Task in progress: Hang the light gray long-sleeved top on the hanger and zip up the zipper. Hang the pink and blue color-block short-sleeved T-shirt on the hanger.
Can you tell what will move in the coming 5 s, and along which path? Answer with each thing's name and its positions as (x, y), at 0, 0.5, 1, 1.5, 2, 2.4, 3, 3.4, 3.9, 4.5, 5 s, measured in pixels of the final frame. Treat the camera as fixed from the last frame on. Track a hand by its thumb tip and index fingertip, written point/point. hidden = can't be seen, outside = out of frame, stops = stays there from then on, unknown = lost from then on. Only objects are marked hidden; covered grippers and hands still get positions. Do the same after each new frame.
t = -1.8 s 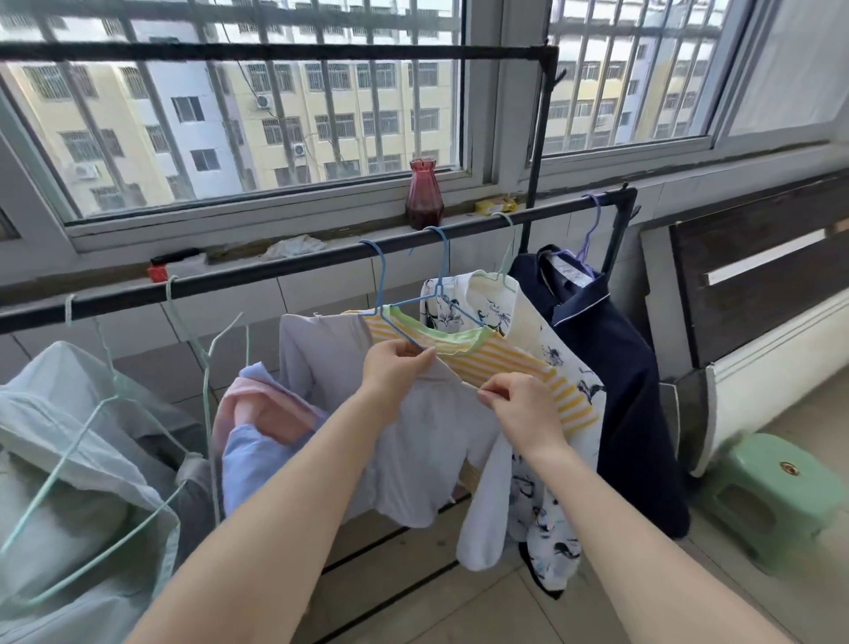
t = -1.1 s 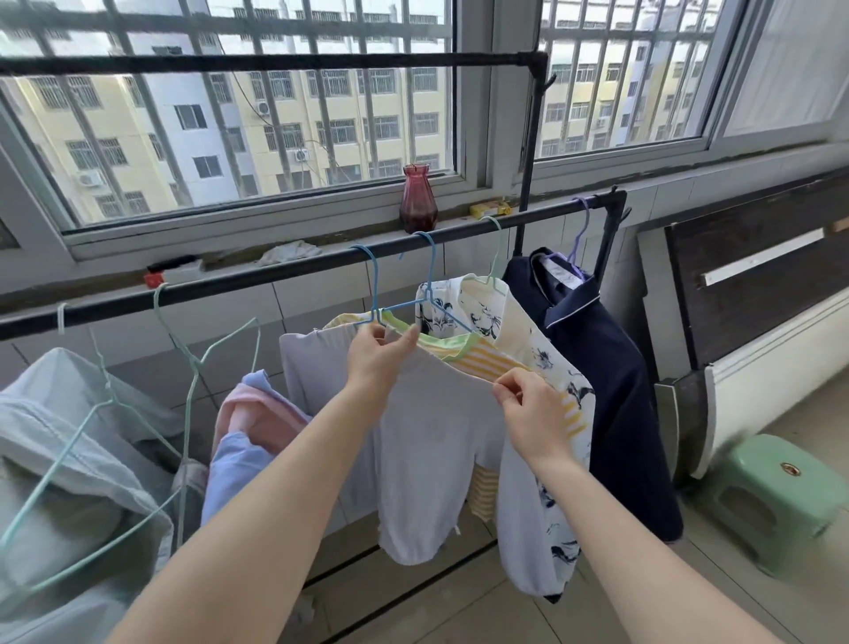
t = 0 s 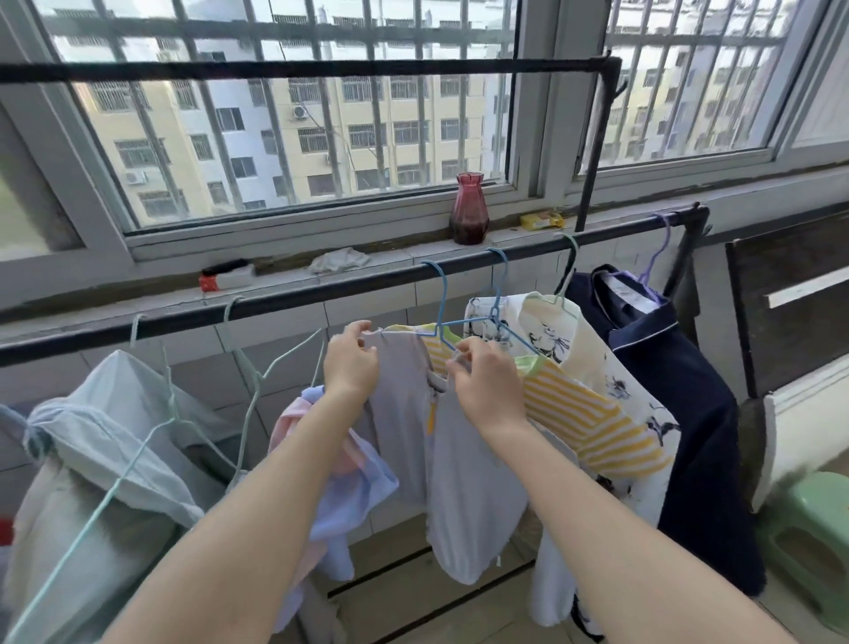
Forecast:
light gray zip-up top: (458, 458) (430, 454) (390, 455) (429, 440) (442, 450) (622, 601) stops
pink and blue T-shirt: (338, 478) (338, 478) (338, 478) (338, 478) (338, 478) (338, 478) (338, 478) (319, 468) (346, 490) (418, 485) outside
pale green wire hanger: (259, 385) (259, 385) (259, 385) (259, 385) (259, 385) (259, 385) (259, 385) (282, 406) (303, 404) (395, 373) (438, 375)
left hand: (364, 350)/(365, 324) (365, 362)/(367, 358) (351, 361)/(360, 360) (402, 342)/(405, 340) (394, 393)/(407, 383) (330, 424)/(349, 404) (270, 540)/(296, 516) (342, 517)/(285, 462) (356, 465)/(325, 459) (382, 458)/(387, 455) (355, 549)/(341, 550)
right hand: (450, 358)/(460, 344) (413, 354)/(420, 374) (440, 358)/(441, 376) (481, 367)/(483, 381) (487, 398)/(470, 390) (424, 420)/(408, 409) (298, 540)/(306, 469) (306, 485)/(307, 496) (352, 455)/(341, 484) (435, 426)/(428, 452) (443, 429)/(436, 444)

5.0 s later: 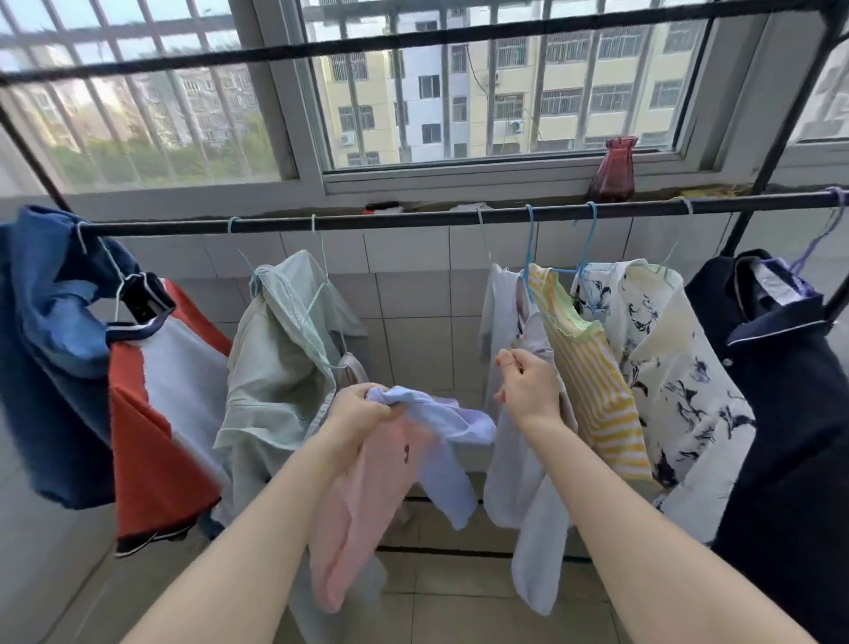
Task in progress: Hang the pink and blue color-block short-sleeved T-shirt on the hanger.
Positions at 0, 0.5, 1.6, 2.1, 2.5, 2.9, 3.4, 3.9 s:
pink and blue T-shirt: (391, 465) (406, 470) (426, 479) (437, 475) (440, 474) (417, 457) (431, 429) (430, 451)
left hand: (407, 410)/(397, 406) (381, 379)/(378, 377) (368, 366)/(387, 362) (411, 388)/(403, 394) (372, 358)/(376, 374) (358, 375)/(380, 350) (334, 328)/(350, 315) (397, 322)/(383, 335)
right hand: (503, 356)/(495, 368) (443, 390)/(446, 381) (441, 442)/(453, 435) (438, 378)/(460, 397) (478, 401)/(494, 403) (481, 351)/(496, 360) (479, 342)/(479, 350) (515, 313)/(499, 298)

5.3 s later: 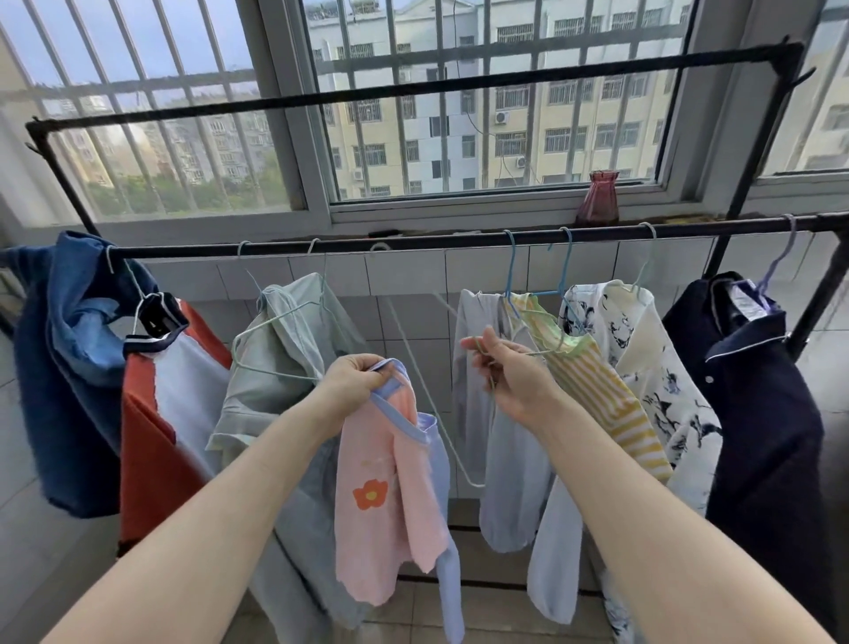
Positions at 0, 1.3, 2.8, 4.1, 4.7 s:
pink and blue T-shirt: (391, 485) (402, 420) (422, 468) (402, 482) (362, 483)
pale green wire hanger: (444, 359) (420, 348) (460, 397) (437, 380) (398, 363)
left hand: (393, 369)/(400, 373) (357, 314)/(366, 328) (369, 342)/(374, 349) (295, 366)/(303, 371) (301, 375)/(304, 362)
right hand: (484, 330)/(465, 344) (460, 364)/(451, 376) (459, 412)/(464, 419) (434, 372)/(446, 391) (372, 364)/(384, 383)

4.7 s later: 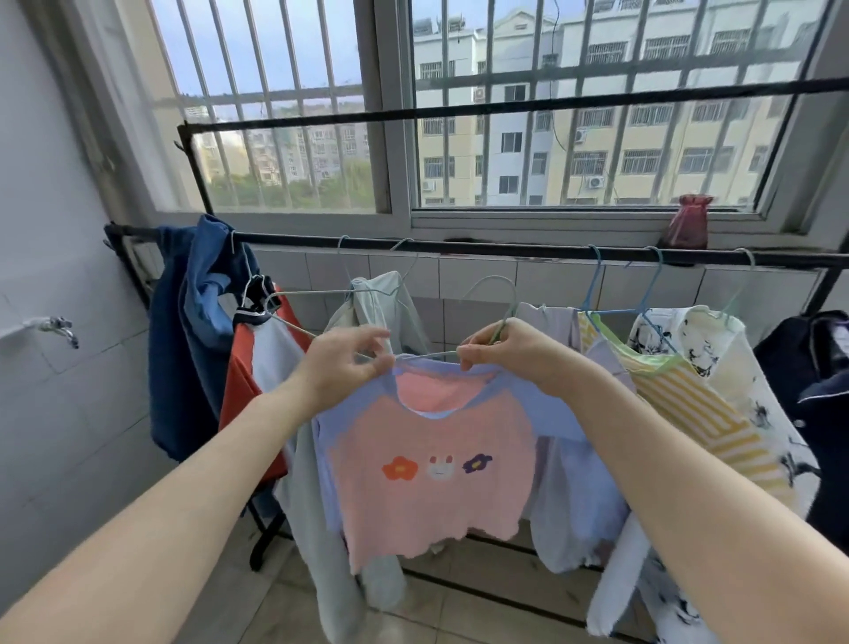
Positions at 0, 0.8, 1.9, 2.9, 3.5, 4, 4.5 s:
pink and blue T-shirt: (435, 458) (431, 452) (414, 424) (465, 449) (492, 446) (515, 437) (543, 434)
pale green wire hanger: (484, 352) (403, 342) (352, 307) (448, 339) (507, 323) (533, 314) (536, 322)
left hand: (390, 354)/(392, 344) (409, 338)/(394, 364) (371, 296)/(345, 335) (459, 326)/(438, 355) (364, 362)/(371, 365) (356, 423)/(352, 421) (468, 351)/(446, 318)
right hand: (456, 351)/(466, 370) (510, 361)/(507, 369) (585, 439)/(591, 435) (500, 359)/(494, 367) (554, 338)/(543, 346) (576, 332)/(567, 339) (568, 345)/(561, 353)

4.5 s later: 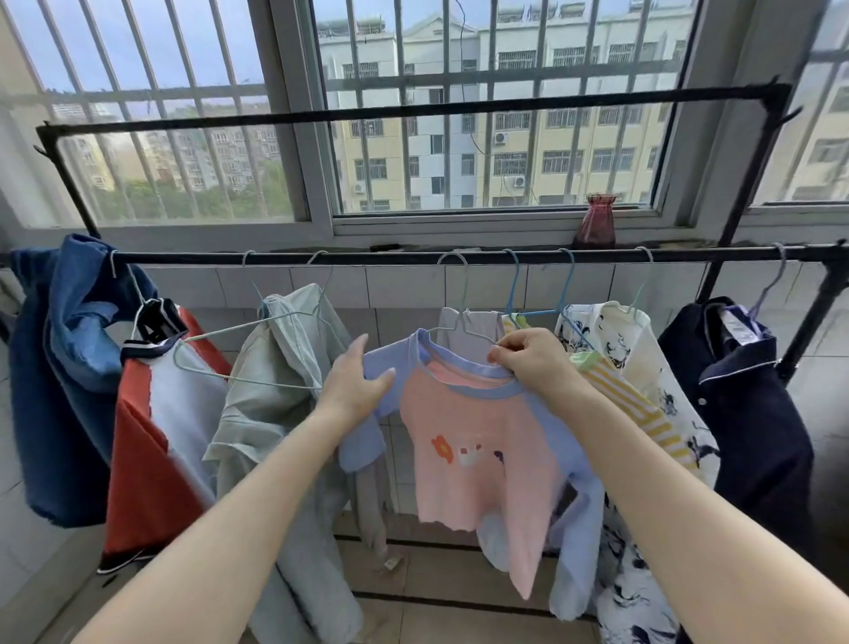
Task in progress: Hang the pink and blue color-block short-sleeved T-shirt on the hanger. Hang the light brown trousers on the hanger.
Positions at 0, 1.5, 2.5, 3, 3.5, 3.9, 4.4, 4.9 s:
pink and blue T-shirt: (478, 445) (433, 407) stops
pale green wire hanger: (462, 332) (438, 315) stops
pale green wire hanger: (312, 321) (325, 334) (374, 348) (385, 338) (377, 343) (374, 332) (362, 333) (356, 344)
light brown trousers: (371, 498) (371, 498) (357, 416) (378, 411) (362, 410) (377, 430) (357, 451) (351, 448)
left hand: (394, 368)/(369, 334) (276, 300)/(286, 288) (346, 374)/(344, 355) (374, 364)/(375, 362) (361, 366)/(362, 358) (352, 360)/(360, 363) (351, 388)/(342, 392) (338, 394)/(357, 384)
right hand: (493, 353)/(487, 362) (328, 327)/(329, 320) (385, 353)/(376, 340) (399, 353)/(388, 344) (400, 354)/(385, 345) (415, 356)/(404, 350) (375, 420)/(389, 360) (384, 368)/(376, 363)

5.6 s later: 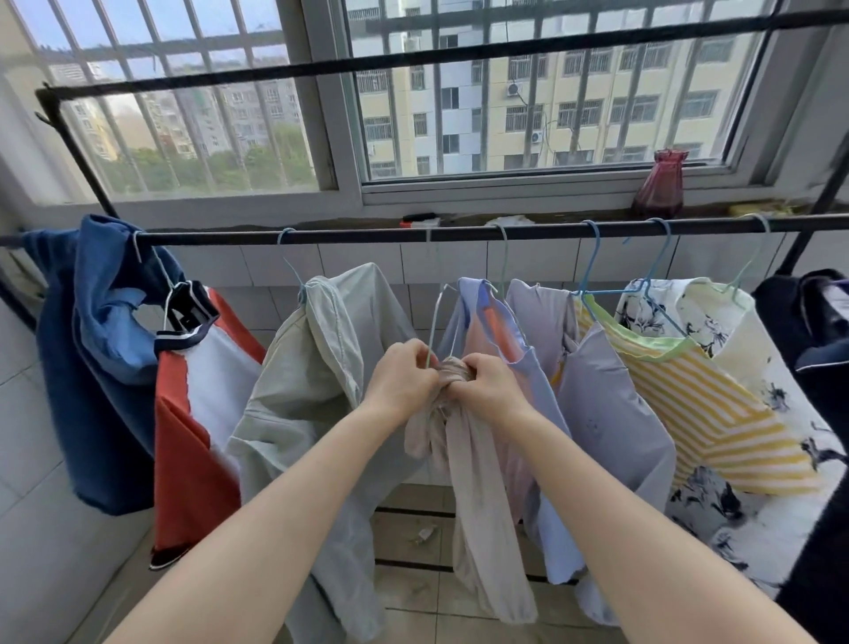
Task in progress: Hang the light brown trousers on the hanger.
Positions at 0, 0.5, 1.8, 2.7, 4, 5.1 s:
pale green wire hanger: (438, 319) (427, 314) (432, 334) (432, 334) (396, 322) (403, 348)
light brown trousers: (467, 458) (467, 387) (457, 499) (485, 515) (322, 469) (340, 484)
left hand: (436, 373)/(438, 365) (393, 368)/(393, 313) (428, 452)/(435, 434) (369, 408)/(396, 394) (334, 338)/(336, 343) (335, 376)/(335, 391)
right hand: (444, 386)/(452, 386) (498, 328)/(484, 310) (473, 378)/(471, 369) (502, 367)/(487, 359) (375, 307)/(406, 286) (440, 321)/(443, 326)

